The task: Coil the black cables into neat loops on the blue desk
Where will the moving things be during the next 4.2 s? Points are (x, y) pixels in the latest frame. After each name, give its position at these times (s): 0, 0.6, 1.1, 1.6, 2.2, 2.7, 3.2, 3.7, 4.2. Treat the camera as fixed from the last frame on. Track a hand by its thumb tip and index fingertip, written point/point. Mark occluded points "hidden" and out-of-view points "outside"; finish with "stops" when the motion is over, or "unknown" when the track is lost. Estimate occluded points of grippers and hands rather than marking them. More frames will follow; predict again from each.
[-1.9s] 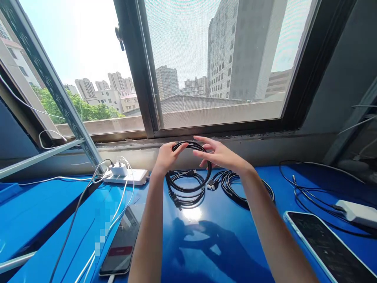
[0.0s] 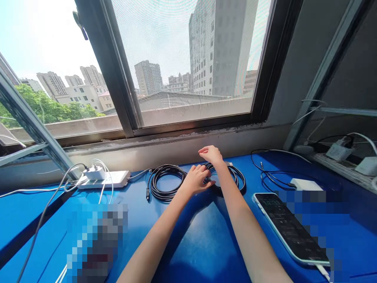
black cable: (224, 177) (218, 176) (188, 152) (172, 140) (158, 130) (159, 155) (150, 139) (148, 151) (155, 150)
left hand: (211, 182)/(208, 179) (216, 184)/(218, 189) (182, 141)/(182, 147) (136, 115)/(153, 130) (73, 111)/(94, 120) (143, 123)/(130, 137) (51, 129)/(49, 148) (59, 109)/(74, 112) (149, 126)/(145, 123)
right hand: (198, 154)/(198, 154) (194, 150)/(190, 150) (195, 126)/(191, 123) (171, 126)/(172, 125) (192, 114)/(205, 107) (193, 100)/(192, 120) (231, 92)/(232, 108) (167, 122)/(181, 106) (147, 136)/(142, 127)

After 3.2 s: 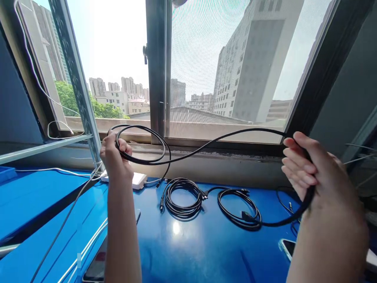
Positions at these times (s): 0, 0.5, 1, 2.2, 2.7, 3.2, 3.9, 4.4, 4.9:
black cable: (191, 152) (193, 162) (200, 163) (181, 154) (182, 140) (207, 155) (191, 152) (200, 175) (197, 169)
left hand: (117, 127)/(114, 141) (152, 120)/(151, 121) (209, 144)/(201, 139) (107, 129)/(106, 123) (76, 150)/(57, 146) (160, 145)/(158, 155) (113, 114)/(114, 146) (155, 132)/(156, 138) (194, 143)/(197, 144)
right hand: (288, 128)/(282, 141) (224, 144)/(228, 129) (201, 150)/(189, 140) (255, 146)/(263, 137) (262, 138)/(276, 145) (298, 137)/(316, 141) (234, 137)/(228, 131) (250, 130)/(235, 140) (200, 165)/(198, 148)

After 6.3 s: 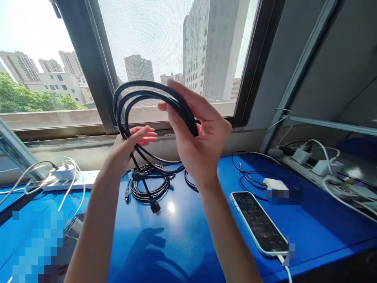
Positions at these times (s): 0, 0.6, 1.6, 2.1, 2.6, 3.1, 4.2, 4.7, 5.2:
black cable: (156, 128) (136, 144) (156, 116) (138, 120) (138, 128) (138, 126) (162, 124) (153, 124) (152, 128)
left hand: (152, 127)/(153, 132) (113, 121)/(108, 114) (129, 117)/(148, 136) (109, 111)/(124, 126) (112, 114)/(125, 124) (109, 110)/(126, 120) unknown
right hand: (168, 107)/(157, 87) (145, 129)/(147, 116) (175, 104)/(174, 92) (159, 122)/(167, 99) (146, 120)/(147, 136) (138, 122)/(145, 95) (156, 107)/(161, 89) (150, 113)/(150, 97) (141, 120)/(138, 93)

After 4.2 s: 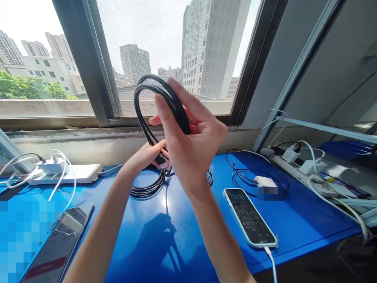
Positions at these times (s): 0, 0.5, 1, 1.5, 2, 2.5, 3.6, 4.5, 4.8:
black cable: hidden (145, 118) (143, 120) (141, 109) (143, 128) (148, 134) (148, 142) (121, 130) (112, 128)
right hand: (155, 99)/(160, 80) (148, 105)/(148, 88) (139, 113)/(136, 82) (167, 104)/(168, 92) (162, 111)/(176, 111) (165, 108)/(173, 101) (162, 114)/(163, 113) (148, 120)/(158, 121) (144, 119)/(154, 127)

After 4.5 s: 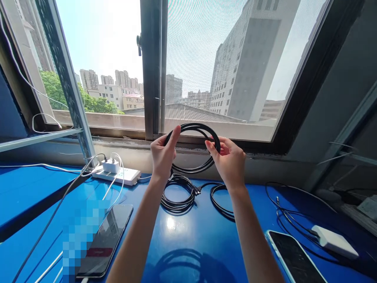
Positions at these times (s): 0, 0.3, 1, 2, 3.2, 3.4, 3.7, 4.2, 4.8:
black cable: (192, 148) (191, 146) (186, 168) (178, 192) stops
black cable: (224, 202) (224, 202) (224, 202) (224, 202) hidden hidden (225, 154) (208, 145) (188, 134)
left hand: (181, 126)/(169, 152) (173, 123)/(165, 151) (181, 140)/(174, 158) (180, 161)/(180, 163) unknown
right hand: (204, 141)/(206, 141) (205, 140)/(205, 147) (191, 149)/(193, 161) (194, 169)/(190, 172) (203, 154)/(200, 152) (211, 144)/(208, 143) (220, 133)/(217, 141) (195, 147)/(190, 156) (285, 122)/(270, 131)

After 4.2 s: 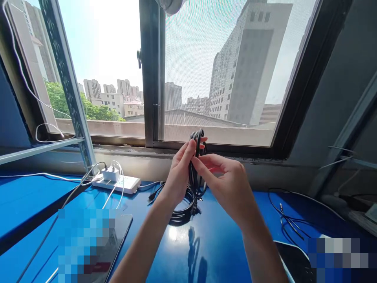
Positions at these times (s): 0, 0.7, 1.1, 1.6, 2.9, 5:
black cable: (199, 163) (185, 148) (185, 161) (204, 180) (221, 200) (203, 189)
left hand: (196, 138)/(205, 144) (109, 121)/(122, 127) (126, 127)/(132, 137) unknown
right hand: (193, 157)/(188, 166) (275, 134)/(264, 141) (276, 132)/(263, 132) (264, 135)/(254, 128) (340, 148)/(329, 161) (221, 161)/(214, 156)

